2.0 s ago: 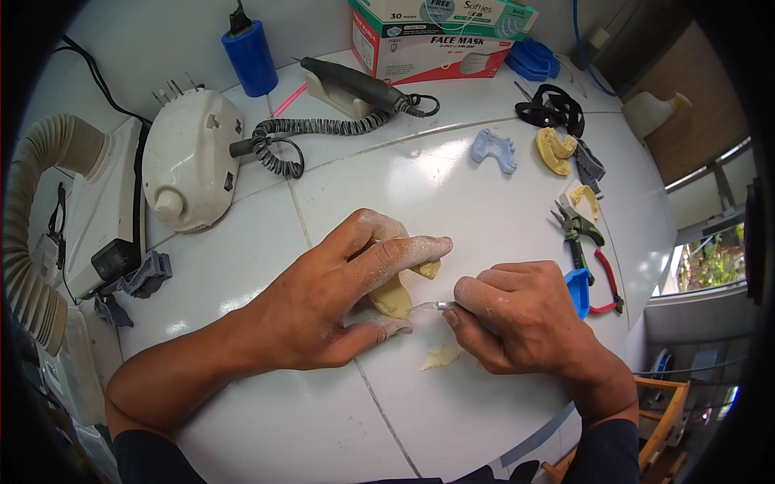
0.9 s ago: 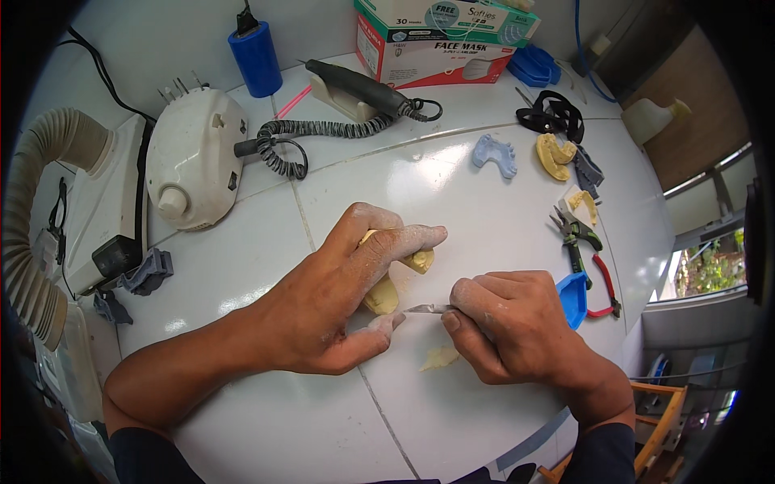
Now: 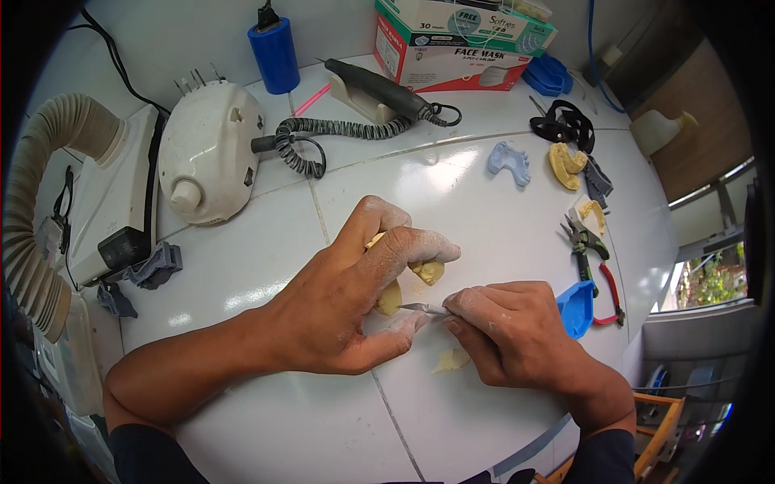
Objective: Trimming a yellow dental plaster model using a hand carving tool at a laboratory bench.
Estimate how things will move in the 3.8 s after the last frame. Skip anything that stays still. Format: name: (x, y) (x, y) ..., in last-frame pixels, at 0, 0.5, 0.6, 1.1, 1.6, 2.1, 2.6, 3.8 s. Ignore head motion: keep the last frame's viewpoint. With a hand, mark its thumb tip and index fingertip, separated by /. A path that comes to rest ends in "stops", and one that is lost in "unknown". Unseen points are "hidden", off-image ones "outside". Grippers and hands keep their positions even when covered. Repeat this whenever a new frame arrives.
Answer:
yellow dental plaster model: (391, 288) (393, 290) (393, 290) (404, 272) (408, 268) (405, 270) (408, 267) (409, 264)
left hand: (409, 323)/(448, 253) (406, 320)/(451, 261) (407, 321)/(452, 262) (402, 322)/(457, 265) (397, 319)/(453, 269) (404, 324)/(454, 264) (396, 322)/(454, 273) (397, 318)/(448, 276)

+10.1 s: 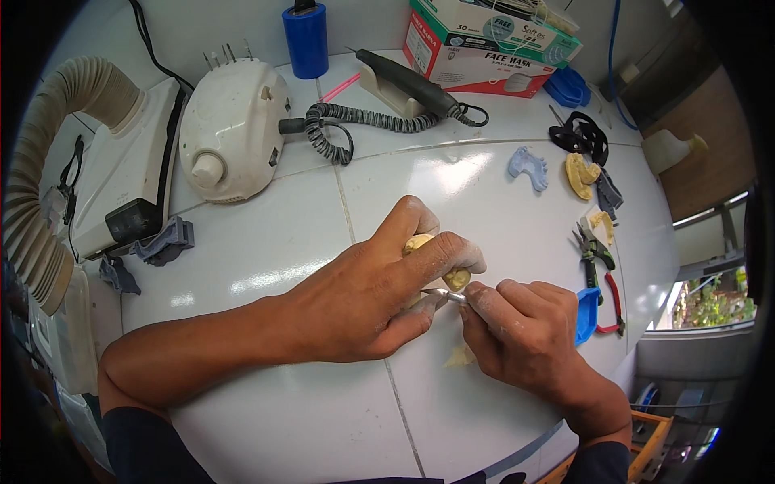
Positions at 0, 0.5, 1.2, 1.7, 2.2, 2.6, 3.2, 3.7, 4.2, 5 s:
yellow dental plaster model: (427, 259) (427, 259) (430, 266) (429, 265) (431, 266) (429, 266) (432, 264) (432, 262) (427, 260) (414, 247)
metal carving knife: (455, 296) (455, 305) (453, 302) (451, 299) (437, 285) (449, 297) (439, 287) (441, 284) (450, 288) (486, 260)
left hand: (420, 318)/(470, 265) (423, 321)/(467, 265) (413, 313)/(466, 277) (416, 319)/(468, 272) (417, 309)/(466, 268) (415, 311)/(465, 266) (417, 306)/(465, 267) (415, 302)/(462, 259) (420, 305)/(467, 258) (434, 289)/(452, 204)
right hand: (473, 310)/(476, 297) (474, 318)/(473, 306) (464, 307)/(468, 289) (462, 314)/(465, 296) (461, 307)/(465, 284) (458, 312)/(460, 289) (459, 309)/(462, 287) (459, 304)/(461, 280) (459, 305)/(463, 288) (498, 275)/(498, 257)

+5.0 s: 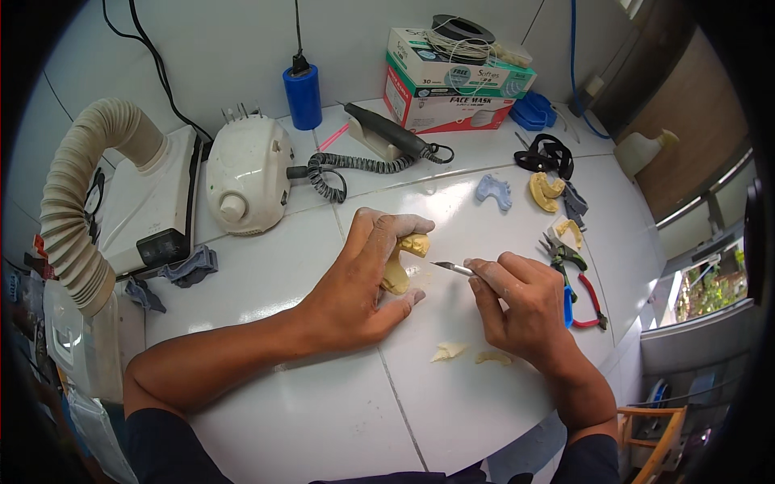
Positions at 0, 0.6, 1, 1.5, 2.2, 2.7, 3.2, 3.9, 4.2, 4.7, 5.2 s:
yellow dental plaster model: (398, 263) (369, 242) (374, 240) (374, 240) (378, 248) (378, 248) (402, 286) (397, 288) (401, 286) stops
metal carving knife: (461, 270) (472, 249) (503, 229) (491, 239) (478, 233) (464, 249) (446, 285) (435, 299) (431, 299) stops
left hand: (418, 297)/(426, 225) (398, 271)/(392, 207) (399, 271)/(397, 204) (400, 271)/(398, 204) (412, 284)/(405, 213) (408, 269)/(411, 227) (416, 304)/(432, 277) (431, 318)/(426, 274) (431, 314)/(434, 270) (427, 308)/(428, 268) (423, 306)/(419, 276)
right hand: (473, 282)/(472, 266) (476, 263)/(472, 245) (500, 237)/(488, 237) (493, 249)/(486, 239) (481, 243)/(466, 235) (461, 268)/(462, 254) (445, 298)/(448, 281) (438, 314)/(443, 297) (438, 314)/(435, 291) (434, 313)/(435, 292) (433, 314)/(433, 299)

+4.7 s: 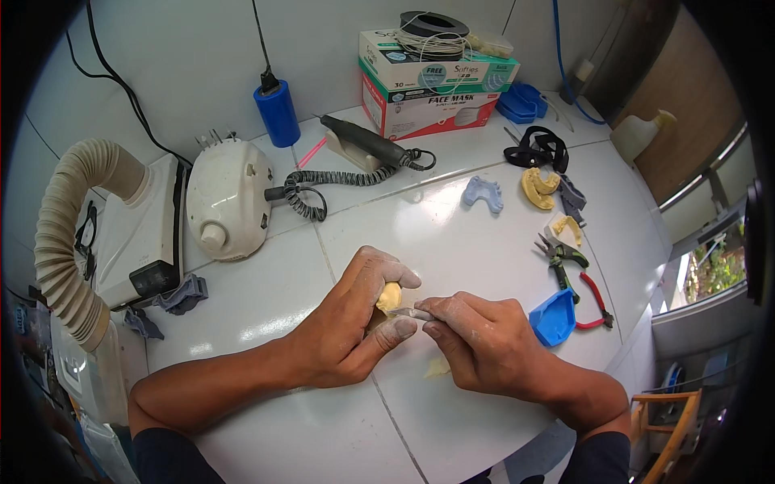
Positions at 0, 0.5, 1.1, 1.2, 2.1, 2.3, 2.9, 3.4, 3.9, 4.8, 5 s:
left hand: (415, 327)/(415, 285) (412, 324)/(407, 293) (414, 320)/(405, 289) (413, 320)/(405, 288) (413, 315)/(401, 297) (412, 317)/(401, 298) (413, 320)/(402, 292) (412, 316)/(400, 296) (413, 318)/(402, 290) (411, 320)/(403, 302) (410, 320)/(401, 302)

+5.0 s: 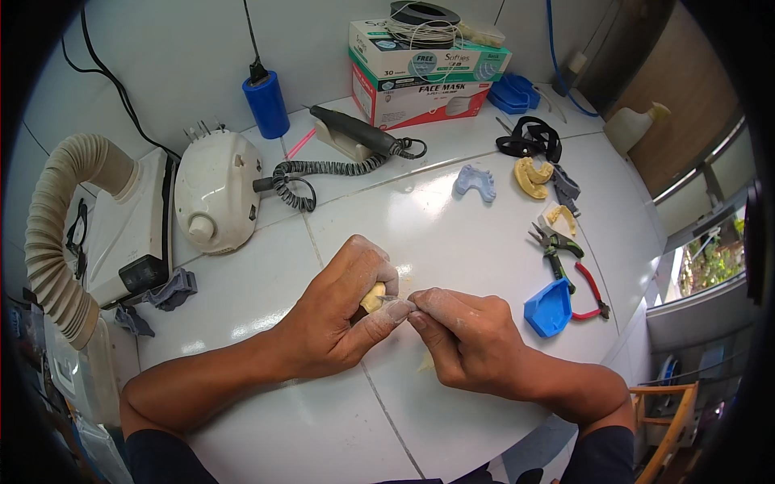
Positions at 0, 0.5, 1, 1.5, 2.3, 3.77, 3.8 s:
left hand: (402, 312)/(393, 294) (397, 317)/(398, 285) (400, 317)/(394, 293) (400, 321)/(390, 298) (403, 323)/(394, 296) stops

